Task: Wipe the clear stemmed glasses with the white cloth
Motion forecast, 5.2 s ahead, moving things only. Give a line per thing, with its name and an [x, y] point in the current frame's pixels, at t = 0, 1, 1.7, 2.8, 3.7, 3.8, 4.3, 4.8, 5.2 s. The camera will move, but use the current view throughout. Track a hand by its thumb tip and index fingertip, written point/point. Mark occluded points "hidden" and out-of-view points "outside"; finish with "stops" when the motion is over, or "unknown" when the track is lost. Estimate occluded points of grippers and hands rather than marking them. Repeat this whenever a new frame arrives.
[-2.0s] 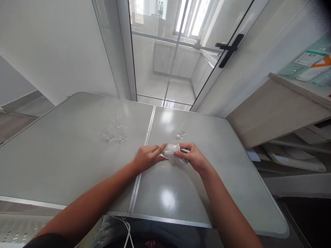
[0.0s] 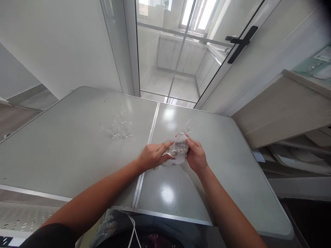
white cloth: [177, 154] [175, 165] [166, 158] [170, 149] [170, 148] [172, 147] [173, 148] [167, 148] [169, 150]
clear stemmed glass: [177, 148] [175, 147] [170, 138] [169, 141] [170, 142] [172, 140] [172, 141] [170, 135] [168, 136]
left hand: [174, 157]/[174, 143] [175, 156]/[161, 155] [169, 146]/[156, 148] unknown
right hand: [186, 139]/[179, 141] [189, 135]/[173, 140] [175, 145]/[172, 132] [173, 154]/[162, 143] [175, 154]/[164, 139] [175, 152]/[166, 137] [179, 144]/[177, 131] [170, 143]/[163, 140] [167, 145]/[164, 144]

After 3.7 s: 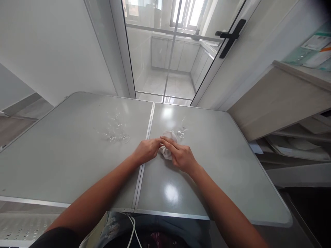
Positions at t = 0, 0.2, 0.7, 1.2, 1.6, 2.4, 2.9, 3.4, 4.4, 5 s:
white cloth: [167, 148] [168, 146] [170, 148] [164, 147] [166, 150] [164, 159] [167, 162] [168, 157] [173, 155] [170, 156]
clear stemmed glass: [167, 141] [168, 140] [168, 141] [166, 135] [164, 136] [160, 139] [160, 141] [158, 138] [159, 141] [160, 145]
left hand: [160, 144]/[162, 144] [161, 145]/[162, 143] [162, 145]/[163, 137] [164, 142]/[163, 131] [163, 142]/[164, 135] [162, 142]/[162, 136] [159, 142]/[164, 137] [158, 141]/[161, 134] [160, 150]/[163, 135] [162, 157]/[165, 138]
right hand: [172, 153]/[160, 139] [172, 151]/[162, 137] [175, 143]/[172, 131] [166, 143]/[160, 140] [163, 145]/[161, 144] [159, 153]/[163, 157] [161, 155]/[160, 157] [164, 147]/[163, 154] [174, 141]/[169, 146] [172, 146]/[166, 149]

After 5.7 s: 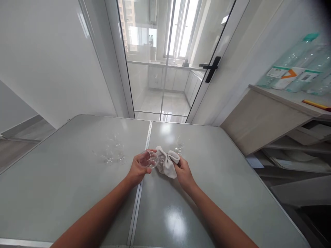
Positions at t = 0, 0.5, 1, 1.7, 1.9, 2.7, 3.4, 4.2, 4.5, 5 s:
white cloth: [168, 163] [170, 164] [170, 171] [163, 185] [159, 183] [182, 181] [185, 179] [133, 175] [133, 180] [168, 176]
clear stemmed glass: [151, 159] [156, 168] [159, 168] [156, 155] [157, 155] [190, 157] [191, 150] stops
clear stemmed glass: [119, 155] [119, 155] [119, 155] [119, 155] [119, 155] [119, 155] [119, 155] [119, 155] [121, 157] [154, 164]
left hand: [150, 172]/[154, 153] [161, 181]/[162, 160] [161, 181]/[162, 165] [159, 160]/[154, 148] [160, 161]/[156, 148] [158, 157]/[157, 156] [153, 153]/[154, 161] unknown
right hand: [170, 159]/[167, 156] [168, 161]/[166, 157] [164, 167]/[162, 161] [167, 186]/[154, 170] [164, 187]/[153, 165] [184, 178]/[186, 161] [186, 170]/[186, 158] [136, 173]/[126, 153] [129, 160]/[123, 156] [162, 159]/[160, 160]

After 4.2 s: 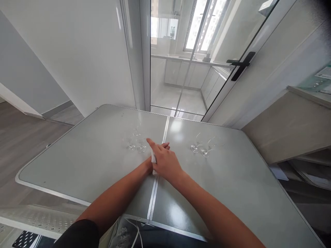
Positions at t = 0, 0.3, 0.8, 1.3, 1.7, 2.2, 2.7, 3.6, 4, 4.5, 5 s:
white cloth: [154, 163] [152, 167] [188, 169] [198, 160] [189, 158] [196, 165] [189, 160] [193, 164] [191, 161] [194, 162] [191, 160]
clear stemmed glass: [141, 145] [142, 145] [173, 156] [171, 153] [180, 159] [182, 169] [184, 162] [183, 167] [184, 161] [185, 166] [184, 161]
right hand: [157, 161]/[149, 142] [150, 149]/[145, 145] [183, 152]/[180, 153] [210, 145]/[199, 148] [188, 165]/[188, 149] [197, 167]/[191, 157] [195, 155]/[188, 149] [197, 159]/[190, 155] [195, 159]/[189, 154] [198, 158]/[193, 157] [196, 155]/[192, 154]

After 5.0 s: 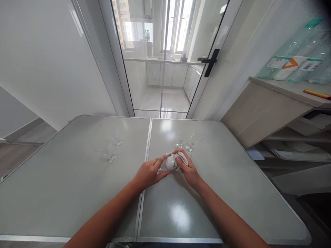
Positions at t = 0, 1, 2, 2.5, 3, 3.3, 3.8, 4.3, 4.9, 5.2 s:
white cloth: [173, 161] [171, 157] [173, 157] [175, 160] [168, 161] [167, 169] [167, 171] [165, 178] [165, 178] [167, 172]
clear stemmed glass: [168, 163] [164, 158] [166, 157] [170, 164] [163, 159] [164, 163] [158, 162] stops
left hand: [169, 172]/[167, 157] [160, 158]/[157, 159] [161, 156]/[151, 161] [166, 171]/[162, 172] [162, 159]/[158, 158] [164, 159]/[161, 160] [162, 164]/[158, 150] [157, 165]/[160, 151] [157, 170]/[161, 153] [159, 168]/[160, 151]
right hand: [177, 156]/[174, 155] [178, 157]/[169, 150] [179, 157]/[173, 150] [176, 159]/[168, 157] [171, 159]/[164, 160] [165, 164]/[160, 162] [164, 169]/[163, 168] [167, 171]/[161, 168] [167, 171]/[162, 170] [165, 169]/[162, 165]

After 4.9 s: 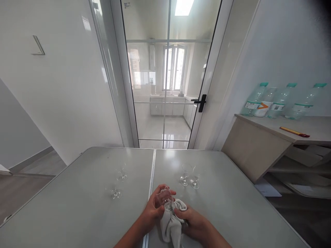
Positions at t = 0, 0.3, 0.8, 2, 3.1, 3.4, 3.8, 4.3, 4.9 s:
white cloth: [172, 220] [173, 212] [170, 232] [189, 233] [159, 232] [151, 232] [118, 194] [181, 206] [194, 202]
clear stemmed glass: [165, 198] [165, 197] [166, 206] [170, 202] [197, 192] stops
clear stemmed glass: [114, 192] [114, 192] [114, 192] [114, 192] [114, 192] [114, 192] [118, 192] [168, 203] [176, 209]
left hand: [163, 208]/[167, 188] [166, 206]/[165, 186] [161, 213]/[169, 190] [175, 211]/[170, 188] [164, 192]/[157, 207] [156, 186]/[152, 199] [154, 181]/[153, 195] [160, 205]/[173, 215] [170, 217]/[177, 219]
right hand: [174, 211]/[168, 209] [171, 207]/[169, 203] [174, 214]/[166, 214] [185, 234]/[168, 215] unknown

